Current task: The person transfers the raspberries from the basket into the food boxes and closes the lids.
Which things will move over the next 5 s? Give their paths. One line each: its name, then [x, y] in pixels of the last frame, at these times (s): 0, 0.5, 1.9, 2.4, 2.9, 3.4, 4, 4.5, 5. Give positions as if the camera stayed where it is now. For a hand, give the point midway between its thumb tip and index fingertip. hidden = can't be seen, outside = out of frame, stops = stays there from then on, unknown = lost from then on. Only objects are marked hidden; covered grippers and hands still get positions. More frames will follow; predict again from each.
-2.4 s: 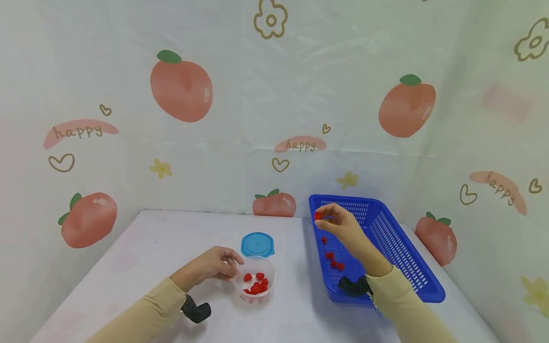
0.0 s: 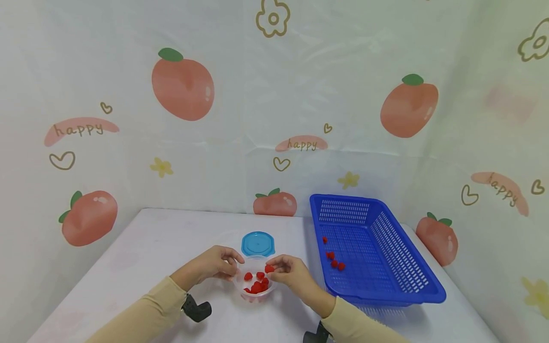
red raspberry: [269, 269] [256, 276] stops
right hand: [265, 273] [265, 274] [269, 262] [300, 221] [329, 207] [335, 229] [340, 257] [342, 268] [341, 270]

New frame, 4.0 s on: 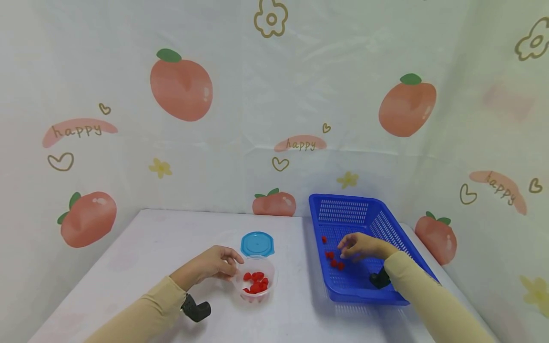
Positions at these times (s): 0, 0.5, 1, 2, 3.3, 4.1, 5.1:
red raspberry: [341, 266] [341, 266] [339, 265] [342, 257] [325, 212] [282, 254] [270, 274]
right hand: [339, 257] [342, 268] [341, 269] [342, 262] [321, 216] [278, 258] [264, 279]

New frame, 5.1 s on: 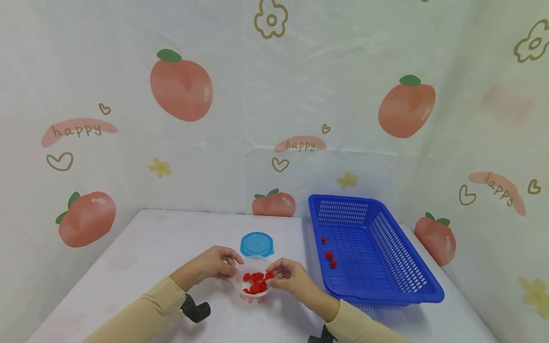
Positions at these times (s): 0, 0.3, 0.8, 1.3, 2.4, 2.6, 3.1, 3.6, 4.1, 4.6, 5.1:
right hand: [264, 279] [263, 280] [263, 281] [263, 280] [294, 260] [313, 236] [334, 217] [330, 246] [333, 263] stops

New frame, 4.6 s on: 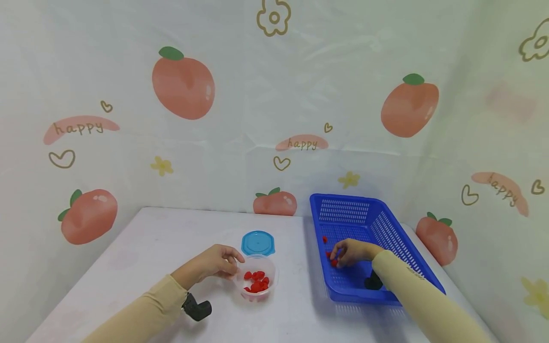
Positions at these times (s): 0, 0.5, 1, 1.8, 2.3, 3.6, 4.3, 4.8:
red raspberry: [335, 262] [335, 260] [339, 247] [330, 212] [294, 236] [270, 273] [265, 277] [265, 277]
right hand: [334, 267] [334, 265] [337, 251] [326, 216] [290, 241] [266, 277] stops

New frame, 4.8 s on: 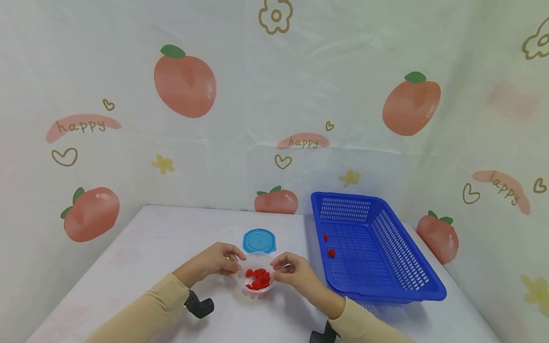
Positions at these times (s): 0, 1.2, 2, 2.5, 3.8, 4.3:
red raspberry: [332, 252] [332, 252] [332, 252] [332, 252] [336, 248] [336, 220]
right hand: [269, 273] [321, 209] [329, 230] [331, 253] [334, 253] [332, 225]

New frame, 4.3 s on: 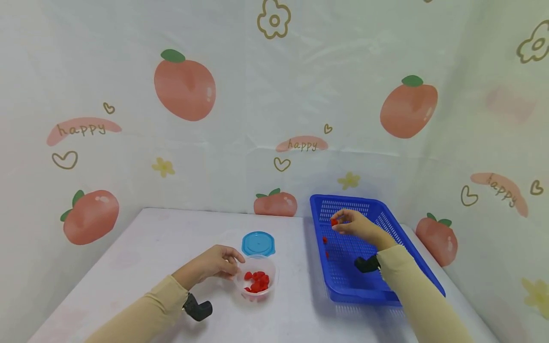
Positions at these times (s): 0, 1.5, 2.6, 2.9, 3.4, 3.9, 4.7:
red raspberry: [335, 222] [278, 248] [268, 270] [266, 272] [262, 276] hidden hidden
right hand: [331, 227] [272, 252] [262, 274] [261, 275] [261, 275] [262, 275] [312, 214]

